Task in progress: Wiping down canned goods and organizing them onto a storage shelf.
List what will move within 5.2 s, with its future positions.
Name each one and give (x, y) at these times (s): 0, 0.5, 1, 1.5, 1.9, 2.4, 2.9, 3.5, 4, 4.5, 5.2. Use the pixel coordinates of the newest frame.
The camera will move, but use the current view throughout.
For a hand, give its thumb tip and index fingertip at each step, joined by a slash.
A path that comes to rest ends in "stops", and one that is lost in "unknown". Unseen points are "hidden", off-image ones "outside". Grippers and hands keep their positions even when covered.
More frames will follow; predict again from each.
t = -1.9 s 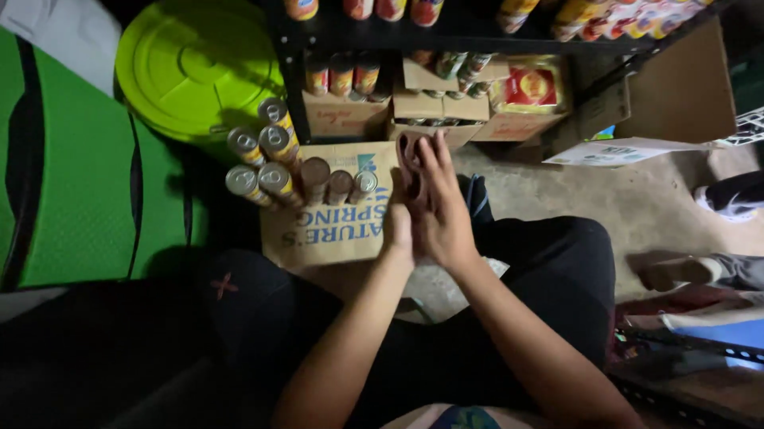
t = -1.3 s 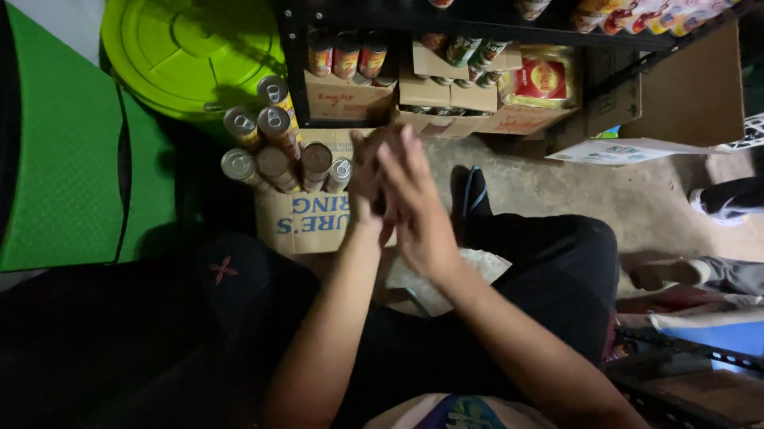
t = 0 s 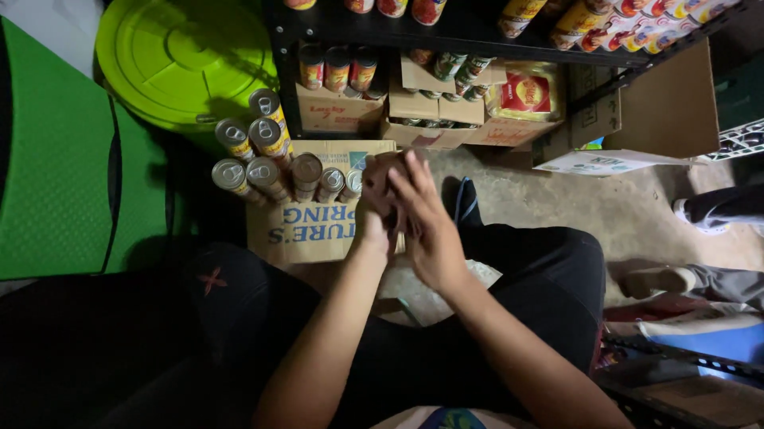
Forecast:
brown cloth: (384, 191) (382, 195) (378, 192) (390, 176) (404, 163) (431, 200) (427, 205) (433, 213) (448, 193) (440, 196) (444, 181)
yellow-orange food can: hidden (384, 154) (383, 151) (381, 157) (379, 161) (377, 167) (396, 161) (391, 158) (411, 164) stops
left hand: (367, 154)/(398, 154) (365, 152)/(383, 146) (362, 141)/(370, 139) (373, 157)/(387, 149) (386, 171)/(395, 154) (351, 160)/(374, 160) (387, 161)/(392, 165) (393, 164)/(378, 151) (437, 186)/(427, 149) (431, 192)/(429, 156) (417, 189)/(422, 146)
right hand: (416, 221)/(390, 167) (408, 231)/(384, 178) (399, 228)/(382, 174) (413, 211)/(399, 151) (423, 195)/(404, 133) (450, 204)/(444, 193) (420, 216)/(423, 183) (436, 204)/(434, 201) (451, 192)/(444, 170) (437, 193)/(436, 180) (448, 184)/(449, 180)

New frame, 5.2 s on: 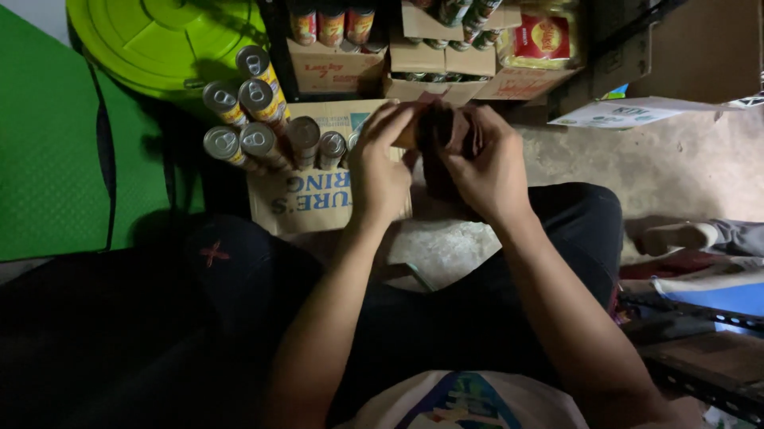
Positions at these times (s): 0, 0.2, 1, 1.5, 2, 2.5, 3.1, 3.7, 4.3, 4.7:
brown cloth: (446, 145) (439, 165) (485, 167) (478, 180) (492, 162) (564, 30) (548, 9) (461, 144) (451, 130) (470, 140)
yellow-orange food can: (409, 129) (409, 132) (425, 132) (435, 146) (458, 128) outside outside outside outside hidden
left hand: (419, 155)/(423, 109) (419, 154)/(424, 107) (402, 113)/(422, 106) (416, 132)/(428, 131) (462, 163)/(442, 124) (521, 2)/outside outside outside outside outside
right hand: (451, 149)/(451, 143) (426, 177)/(434, 163) (467, 150)/(484, 123) (444, 164)/(460, 141) (460, 161)/(476, 133) (539, 17)/outside outside (445, 149)/(449, 131) (445, 139)/(440, 114) (471, 99)/(453, 105)

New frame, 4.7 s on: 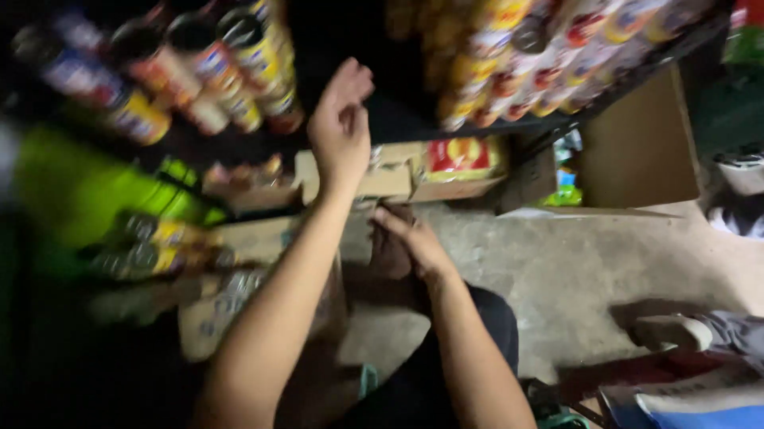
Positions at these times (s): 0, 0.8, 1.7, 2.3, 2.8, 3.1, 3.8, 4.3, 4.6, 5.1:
brown cloth: (389, 244) (403, 258) (362, 244) (277, 314) (271, 307) (287, 270) (259, 311) (263, 287) (257, 315) (268, 328)
yellow-orange food can: (224, 256) hidden (309, 241) (285, 270) (291, 279) (295, 285) (275, 302) (258, 316) (267, 296) (280, 268)
left hand: (361, 109)/(354, 68) (304, 214)/(283, 198) (302, 236)/(298, 239) (296, 261)/(321, 248) (285, 254)/(313, 241) (289, 254)/(315, 236) (275, 241)/(302, 229) (258, 261)/(293, 247) (244, 253)/(293, 239) (270, 245)/(302, 237)
right hand: (376, 211)/(375, 207) (389, 219)/(414, 224) (357, 235)/(363, 217) (300, 330)/(264, 291) (294, 323)/(261, 289) (294, 288)/(280, 247) (285, 329)/(236, 287) (273, 305)/(239, 271) (283, 326)/(231, 291) (299, 340)/(244, 308)

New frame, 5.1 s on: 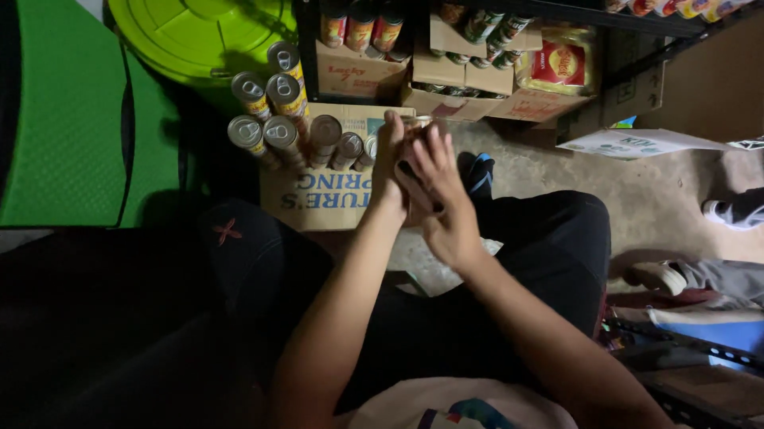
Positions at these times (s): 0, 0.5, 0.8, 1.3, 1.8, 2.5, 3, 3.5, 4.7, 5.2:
brown cloth: (414, 176) (412, 186) (460, 169) (435, 174) (444, 158) (444, 181) (450, 152) (437, 155) (470, 172) (468, 168)
yellow-orange food can: (417, 129) (401, 124) (401, 133) (410, 129) (409, 127) (414, 117) (422, 133) (414, 134) (431, 119) (429, 116)
left hand: (390, 114)/(407, 120) (373, 108)/(403, 116) (379, 107)/(389, 112) (392, 108)/(386, 115) (399, 110)/(388, 113) (419, 117)/(378, 98) (454, 148)/(446, 111) (439, 153)/(431, 116) (433, 122)/(416, 123) (408, 134)/(420, 139)
right hand: (427, 202)/(414, 142) (416, 203)/(414, 148) (466, 162)/(480, 144) (434, 171)/(428, 148) (458, 171)/(445, 147) (431, 159)/(438, 139) (439, 165)/(447, 139) (447, 168)/(439, 148) (458, 160)/(471, 130) (445, 156)/(459, 128)

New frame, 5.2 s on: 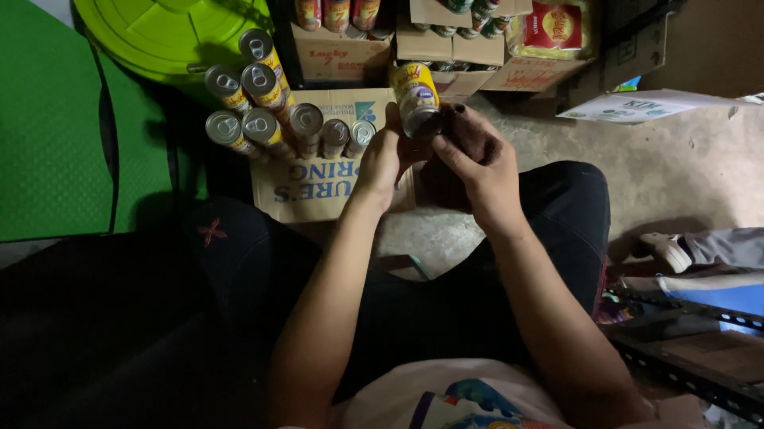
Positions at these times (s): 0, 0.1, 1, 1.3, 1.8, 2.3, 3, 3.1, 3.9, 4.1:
brown cloth: (454, 153) (452, 160) (461, 164) (498, 131) (533, 74) (521, 67) stops
yellow-orange food can: (417, 99) (415, 101) (423, 120) (480, 77) outside hidden hidden hidden outside outside
left hand: (395, 119)/(410, 124) (396, 112)/(416, 114) (447, 135)/(408, 120) (478, 100)/(463, 57) outside outside outside outside outside outside
right hand: (429, 141)/(443, 111) (428, 141)/(443, 114) (442, 167)/(449, 142) (480, 119)/(492, 96) (516, 66)/(542, 25) (504, 67)/(521, 31) (503, 69)/(519, 35) (504, 67)/(518, 34) (504, 75)/(516, 38) (505, 79)/(515, 40)

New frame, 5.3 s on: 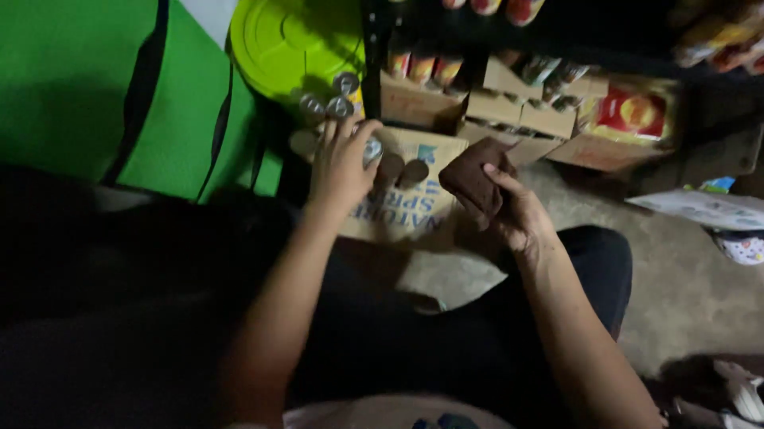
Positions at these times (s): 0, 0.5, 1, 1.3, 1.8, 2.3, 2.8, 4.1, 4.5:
brown cloth: (476, 179) (472, 198) (466, 196) (454, 184) (400, 171) (373, 175) (369, 157) (363, 165) (357, 173)
yellow-orange food can: (341, 112) (341, 112) (339, 109) (397, 117) hidden hidden hidden (393, 138) (388, 138)
left hand: (376, 158)/(380, 125) (346, 108)/(329, 69) (337, 120)/(320, 53) (395, 120)/(363, 57) (415, 160)/(410, 159) (399, 162)/(404, 159) (392, 152)/(408, 151) (375, 132)/(404, 141) (370, 124)/(400, 134)
right hand: (494, 164)/(482, 166) (487, 193)/(480, 181) (480, 193)/(467, 185) (478, 176)/(458, 170) (405, 200)/(401, 180) (370, 188)/(366, 142) (372, 181)/(364, 133) (368, 200)/(347, 156) (362, 224)/(352, 219)

